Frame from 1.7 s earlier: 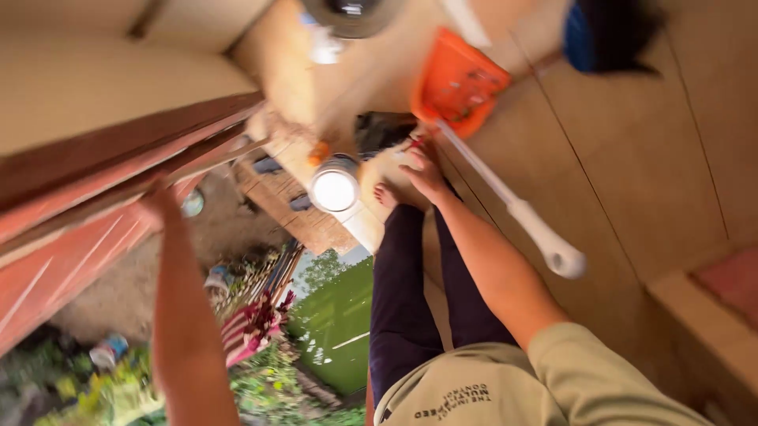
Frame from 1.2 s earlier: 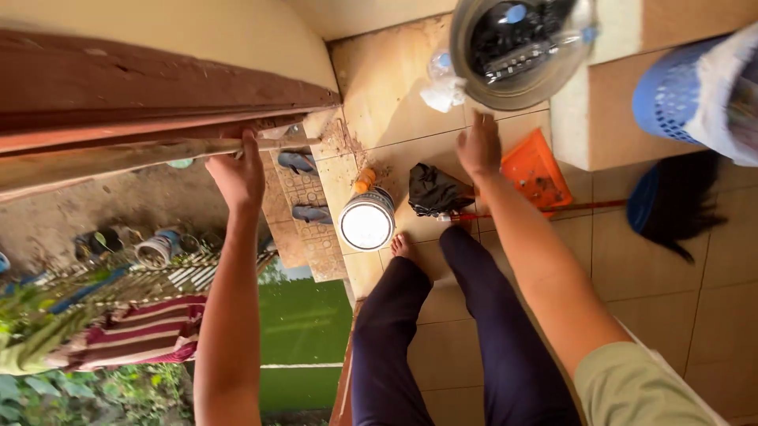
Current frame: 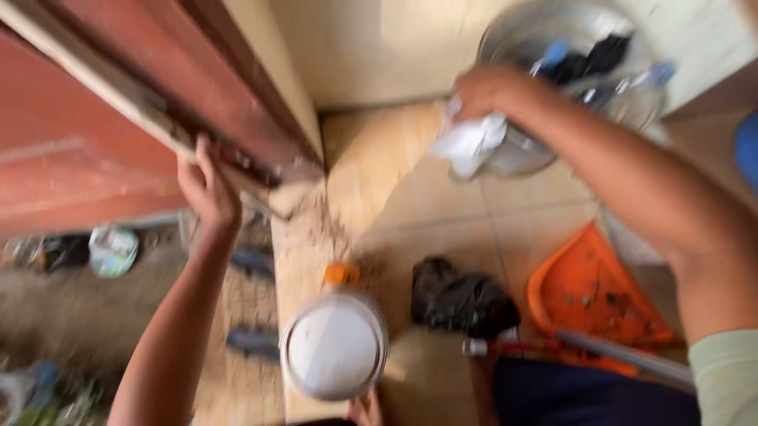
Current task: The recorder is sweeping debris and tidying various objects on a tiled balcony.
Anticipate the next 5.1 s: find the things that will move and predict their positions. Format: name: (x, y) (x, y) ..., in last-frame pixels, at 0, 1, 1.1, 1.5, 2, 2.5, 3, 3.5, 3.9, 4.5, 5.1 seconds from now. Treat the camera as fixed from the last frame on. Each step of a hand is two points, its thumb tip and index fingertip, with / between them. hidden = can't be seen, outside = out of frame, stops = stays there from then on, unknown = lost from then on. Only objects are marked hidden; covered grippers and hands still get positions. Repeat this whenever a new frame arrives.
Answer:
long wooden stick: (130, 104) (173, 118) (171, 118) (140, 103) (134, 109) (133, 129) (163, 148) (170, 157) (162, 164) (124, 152) (142, 139)
spray bottle with white trigger: (471, 144) (449, 139) (434, 135) (324, 88) (289, 66) (274, 70) stops
small orange bottle: (341, 276) (341, 276) (341, 276) (341, 276) (341, 276) (341, 276) (341, 276) (339, 267) (347, 223) (307, 122) (275, 107)
clear water bottle with blue cap and pink label: (449, 66) (449, 66) (449, 66) (449, 66) (449, 66) (449, 66) (449, 66) (449, 66) (449, 66) (449, 66) (451, 111)
left hand: (203, 133)/(214, 134) (194, 119)/(213, 122) (193, 120)/(212, 121) (194, 128)/(212, 132) (192, 132)/(213, 137) (181, 138)/(200, 147) (183, 143)/(203, 151) (185, 151)/(204, 153) (174, 156)/(193, 157) (158, 151)/(179, 152) (166, 137)/(190, 144)
right hand: (465, 121)/(477, 101) (480, 119)/(466, 103) (460, 115)/(447, 95) (342, 65)/(338, 53) (289, 44)/(278, 19) (384, 83)/(373, 56) (385, 217)/(354, 197) (354, 270)/(336, 264) (364, 191)/(365, 183) (332, 112)/(324, 92) (441, 90)/(437, 70)

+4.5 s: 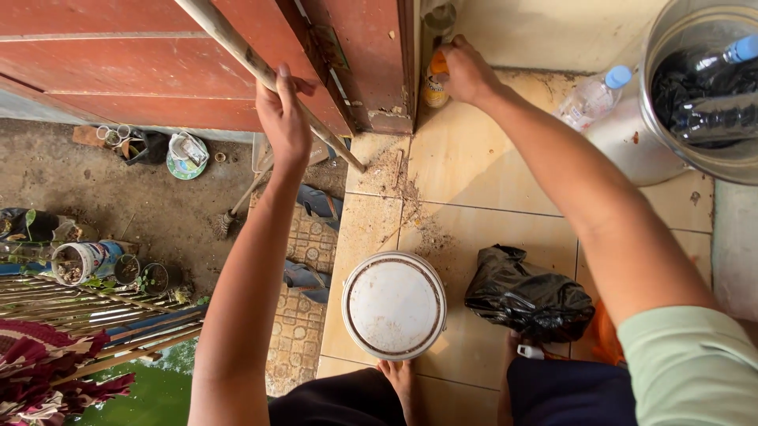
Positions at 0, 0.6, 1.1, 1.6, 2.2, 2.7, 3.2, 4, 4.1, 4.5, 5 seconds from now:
long wooden stick: (249, 59) (271, 51) (265, 44) (272, 50) (292, 71) (293, 66) (285, 52) (288, 56) (289, 58) (285, 57) (285, 47)
small orange bottle: (437, 80) (434, 50) stops
clear water bottle with blue cap and pink label: (590, 101) (570, 111) (501, 91) (427, 91) stops
paint bucket with white lid: (394, 305) (394, 305) (394, 305) (394, 305) (382, 299) (377, 313) (458, 166) (487, 69) (490, 66) (547, 93) (547, 93)
large metal pot holding bottles and plastic: (693, 101) (693, 101) (693, 101) (693, 101) (693, 101) (693, 101) (693, 101) (693, 101) (693, 101) (693, 101) (731, 103)
left hand: (281, 68)/(296, 76) (296, 56)/(311, 70) (296, 54)/(310, 69) (301, 60)/(313, 73) (306, 61)/(316, 65) (309, 62)/(321, 70) (310, 57)/(320, 75) (315, 65)/(326, 75) (314, 66)/(325, 81) (314, 68)/(324, 83) (315, 60)/(326, 73)
right hand: (440, 78)/(440, 54) (569, 87)/(571, 64) (496, 74)/(506, 61) (429, 81)/(431, 60) (391, 259)/(407, 250) (402, 297)/(414, 286) (498, 155)/(506, 158) (517, 69)/(508, 85) (520, 64)/(511, 79) (565, 74)/(568, 90) outside

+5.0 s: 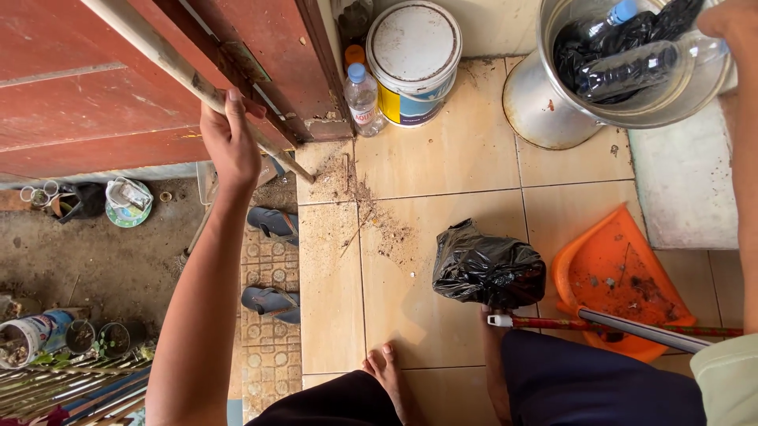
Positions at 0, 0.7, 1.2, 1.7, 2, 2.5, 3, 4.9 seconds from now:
long wooden stick: (195, 83) (188, 59) (187, 65) (192, 66) (198, 71) (225, 65) (220, 62) outside
large metal pot holding bottles and plastic: (616, 62) (615, 52) (531, 35) (427, 14) (425, 18) (428, 10) (433, 22) (376, 62)
left hand: (229, 90)/(245, 101) (232, 79)/(247, 90) (234, 85)/(246, 96) (238, 89)/(250, 105) (238, 88)/(249, 100) (258, 86)/(267, 96) (252, 80)/(262, 92) unknown
right hand: (707, 19)/(711, 10) (686, 67)/(679, 56) unknown

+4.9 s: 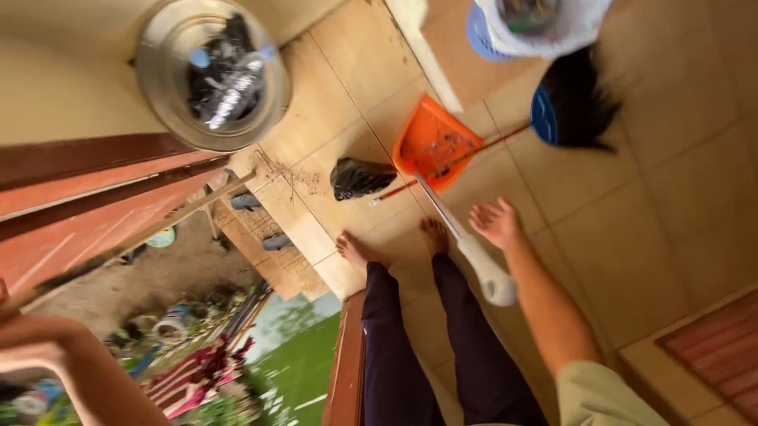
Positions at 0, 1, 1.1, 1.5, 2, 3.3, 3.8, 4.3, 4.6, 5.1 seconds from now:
broom with blue head and red patterned handle: (497, 141) (497, 141) (497, 141) (497, 141) (497, 141) hidden (344, 130) (312, 180) (306, 190) (307, 190)
long wooden stick: (124, 246) (319, 289) (319, 276) (325, 317) stops
left hand: outside (333, 259)/(300, 253) (334, 249)/(300, 250) (330, 243)/(293, 243) (357, 239)/(342, 237) (268, 321)/(210, 329) (289, 272)/(275, 270) (286, 270)/(274, 259) (291, 278)/(278, 269) (282, 275)/(270, 272)
right hand: (500, 198)/(483, 203) (452, 218)/(448, 224) (445, 214)/(440, 219) (421, 199)/(422, 200) (428, 177)/(425, 181) unknown

